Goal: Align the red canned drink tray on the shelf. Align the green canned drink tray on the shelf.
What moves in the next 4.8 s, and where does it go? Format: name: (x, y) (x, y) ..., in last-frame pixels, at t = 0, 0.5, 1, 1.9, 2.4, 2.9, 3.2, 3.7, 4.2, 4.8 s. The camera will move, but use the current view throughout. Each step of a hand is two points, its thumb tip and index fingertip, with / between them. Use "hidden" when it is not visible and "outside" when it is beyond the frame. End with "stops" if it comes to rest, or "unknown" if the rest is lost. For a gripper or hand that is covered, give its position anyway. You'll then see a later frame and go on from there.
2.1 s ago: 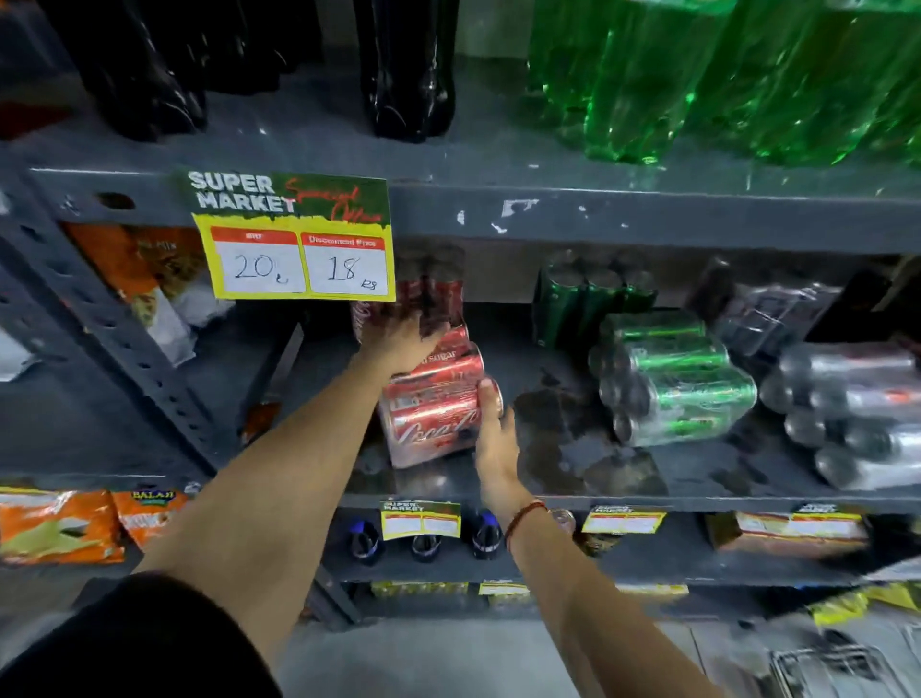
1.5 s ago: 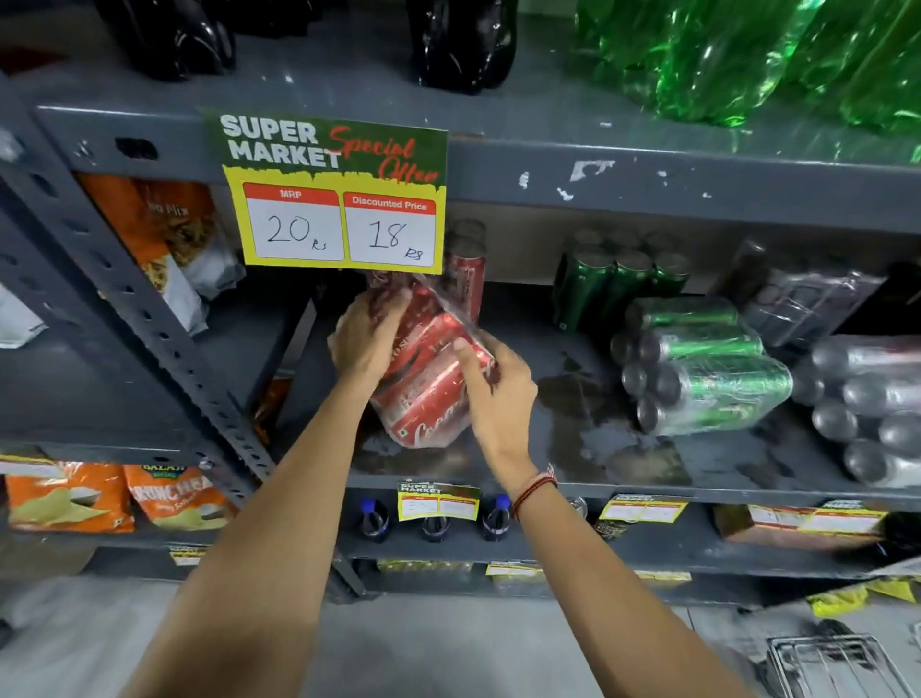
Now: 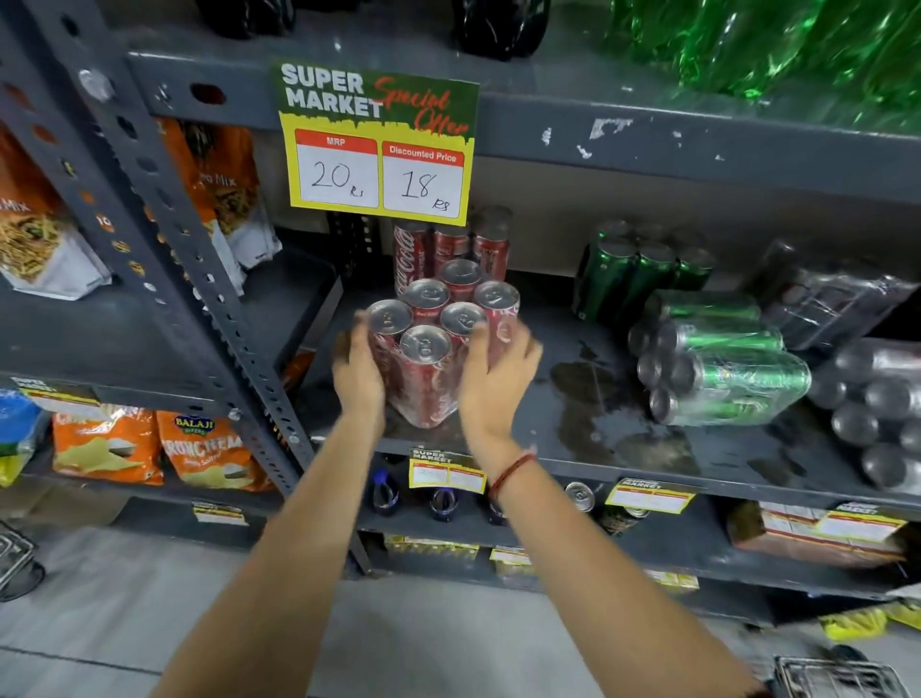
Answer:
red Coca-Cola can six-pack: (436, 345) (440, 338) (438, 342) (410, 338) stops
green can six-pack: (717, 360) (717, 360) (717, 360) (708, 364) (699, 367) (700, 374) (685, 357) (669, 363) (667, 353) (678, 361)
left hand: (363, 313)/(372, 331) (397, 323)/(386, 327) (375, 314)/(405, 325) (730, 311)/(696, 285) (738, 297)/(691, 294) (737, 305)/(680, 296) (659, 290)/(624, 287) (582, 327)/(572, 325) (656, 363)/(624, 349) (677, 352)/(603, 329)
right hand: (479, 324)/(501, 320) (485, 304)/(510, 296) (471, 343)/(514, 327) (800, 354)/(807, 384) (769, 366)/(763, 399) (781, 370)/(777, 403) (710, 366)/(760, 353) (695, 372)/(735, 358) (714, 355)/(717, 341) (738, 325)/(740, 330)

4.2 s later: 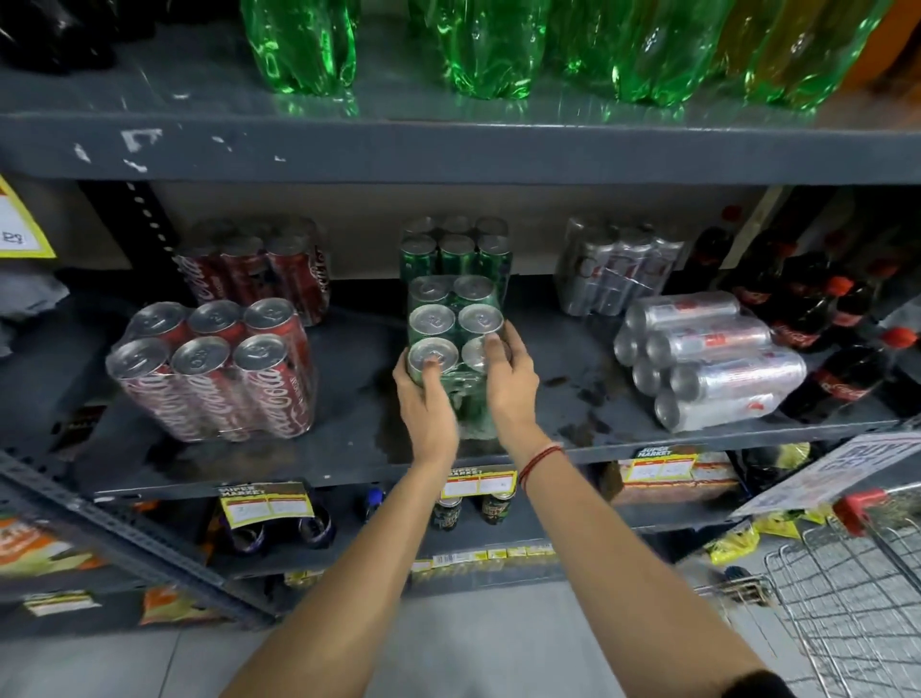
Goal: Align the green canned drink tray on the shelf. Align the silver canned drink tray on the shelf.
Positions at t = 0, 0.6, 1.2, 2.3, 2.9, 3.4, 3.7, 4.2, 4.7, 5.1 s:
green can six-pack: (455, 343) (472, 348) (486, 347) stops
silver Diet Coke can six-pack: (707, 360) (707, 360) (707, 360) (664, 350) (636, 355) (646, 347) (637, 350) (634, 345) stops
left hand: (430, 355)/(415, 345) (458, 340)/(398, 328) (471, 295)/(432, 269) (686, 283)/(644, 271) (599, 310)/(583, 306) (666, 331)/(634, 318) (603, 305)/(586, 310) (679, 400)/(598, 349) (635, 410)/(585, 356) (639, 411)/(588, 357)
right hand: (490, 337)/(502, 322) (518, 305)/(535, 308) (615, 293)/(623, 298) (750, 315)/(776, 328) (725, 326)/(749, 319) (731, 333)/(710, 333) (744, 331)/(732, 334) (716, 299)/(718, 304) (682, 394)/(719, 356) (676, 405)/(700, 357)

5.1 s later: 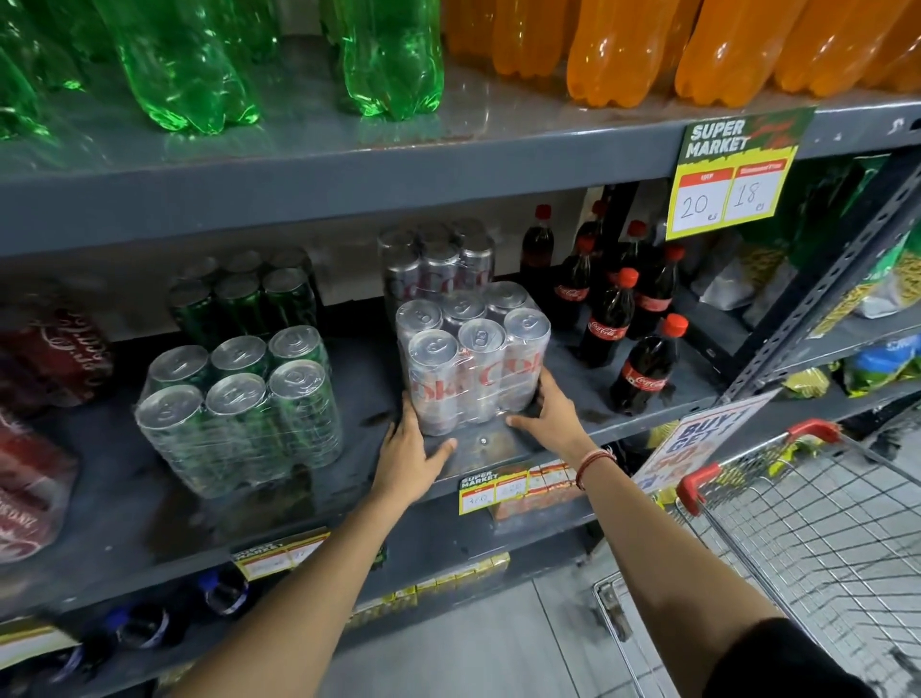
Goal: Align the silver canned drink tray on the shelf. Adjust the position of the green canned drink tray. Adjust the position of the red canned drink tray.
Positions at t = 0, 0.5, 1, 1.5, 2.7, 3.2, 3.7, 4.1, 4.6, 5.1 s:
red Coca-Cola can six-pack: (29, 489) (29, 489) (29, 489) (29, 489) (29, 489) (29, 489) (29, 489) (29, 489) (47, 465) (48, 487)
green can six-pack: (242, 410) (242, 410) (242, 410) (242, 410) (255, 432) (252, 450) stops
silver Diet Coke can six-pack: (471, 360) (486, 385) (491, 387) (500, 389) (525, 377) stops
left hand: (458, 438)/(405, 387) (465, 470)/(415, 413) (460, 471)/(413, 421) (447, 470)/(415, 427) (227, 529)/(178, 467) (217, 543)/(163, 492) (110, 545)/(97, 517) outside outside outside
right hand: (504, 422)/(526, 365) (525, 447)/(536, 394) (523, 452)/(539, 399) (525, 457)/(556, 421) (310, 502)/(345, 427) (309, 518)/(341, 449) (295, 528)/(332, 500) (30, 557)/(74, 513) outside/(33, 516) outside/(43, 529)

